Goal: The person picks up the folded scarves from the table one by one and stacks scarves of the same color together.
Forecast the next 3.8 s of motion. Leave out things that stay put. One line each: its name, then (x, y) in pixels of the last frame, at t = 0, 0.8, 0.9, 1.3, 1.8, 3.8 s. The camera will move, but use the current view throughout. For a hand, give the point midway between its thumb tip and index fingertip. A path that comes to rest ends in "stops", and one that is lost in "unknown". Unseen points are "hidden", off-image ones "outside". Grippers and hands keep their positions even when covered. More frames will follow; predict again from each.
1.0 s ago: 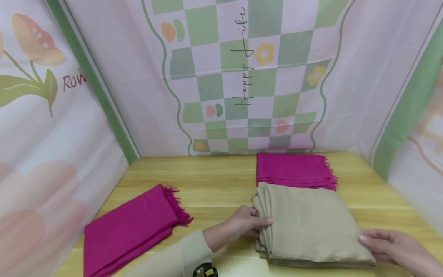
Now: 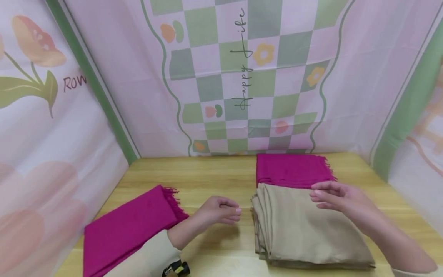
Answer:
left hand: (248, 209) (199, 203) (192, 201) (155, 198) (119, 212) (105, 231)
right hand: (323, 190) (251, 182) (244, 182) (220, 184) (196, 191) (182, 211)

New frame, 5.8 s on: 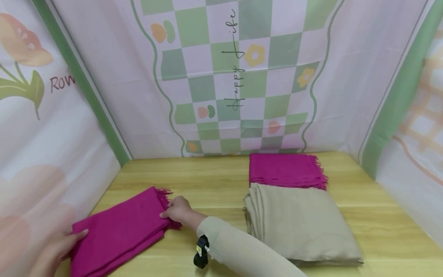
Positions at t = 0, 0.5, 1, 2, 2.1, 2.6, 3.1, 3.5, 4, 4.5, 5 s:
folded magenta fringed scarf: (122, 232) (121, 230) (127, 226) (146, 208) (149, 207) (163, 206) (172, 209) (176, 214) (177, 219) stops
right hand: (174, 214) (170, 208) (174, 203) (194, 192) (196, 192) (210, 197) (218, 204) (222, 210) (224, 217) (226, 222) (227, 224)

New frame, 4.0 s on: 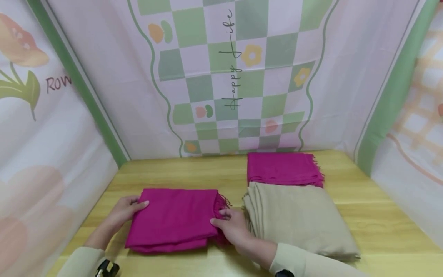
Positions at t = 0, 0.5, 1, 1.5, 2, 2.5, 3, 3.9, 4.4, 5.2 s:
left hand: (158, 202) (158, 206) (158, 207) (158, 208) (158, 208) (158, 208) (153, 206) (164, 186) (202, 175) (249, 165)
right hand: (223, 216) (225, 221) (226, 223) (227, 225) (228, 225) (228, 225) (230, 222) (246, 194) (278, 171) (320, 160)

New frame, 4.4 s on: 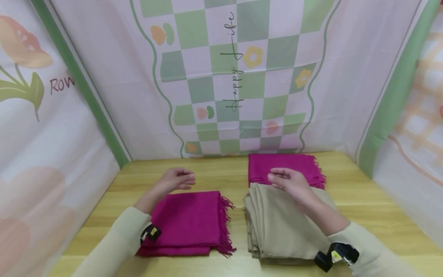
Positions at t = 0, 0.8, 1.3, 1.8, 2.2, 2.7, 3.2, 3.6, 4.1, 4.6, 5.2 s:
left hand: (203, 175) (250, 166) (257, 173) (262, 175) (264, 176) (264, 177) (265, 176) (265, 175) (264, 174) (263, 168) (260, 163)
right hand: (279, 172) (321, 161) (328, 171) (326, 175) (322, 175) stops

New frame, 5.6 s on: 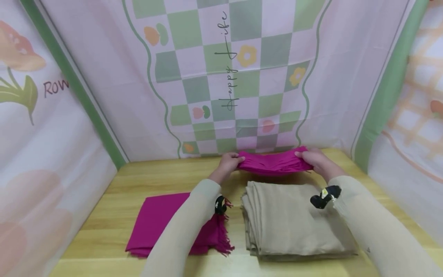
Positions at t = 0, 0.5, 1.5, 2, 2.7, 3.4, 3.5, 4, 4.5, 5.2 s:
folded magenta fringed scarf: (273, 162) (266, 159) (248, 157) (238, 157) (220, 163) (201, 170) (199, 171) (185, 177) (174, 189) (170, 201)
left hand: (252, 157) (243, 152) (226, 151) (214, 152) (195, 157) (173, 166) (171, 168) (156, 177) (144, 187) (139, 199)
right hand: (304, 154) (298, 150) (282, 147) (272, 147) (256, 152) (238, 161) (236, 162) (224, 169) (213, 178) (208, 192)

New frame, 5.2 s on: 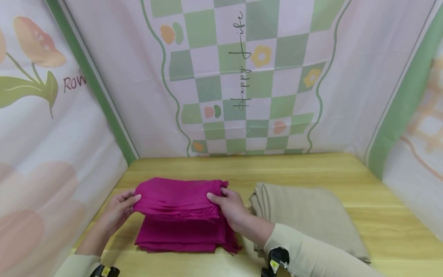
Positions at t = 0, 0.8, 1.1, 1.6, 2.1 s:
folded magenta fringed scarf: (180, 199) (180, 209) (180, 211) (181, 216) (181, 217)
left hand: (150, 195) (151, 208) (152, 213) (152, 221) (153, 225)
right hand: (218, 191) (218, 205) (219, 210) (219, 217) (220, 221)

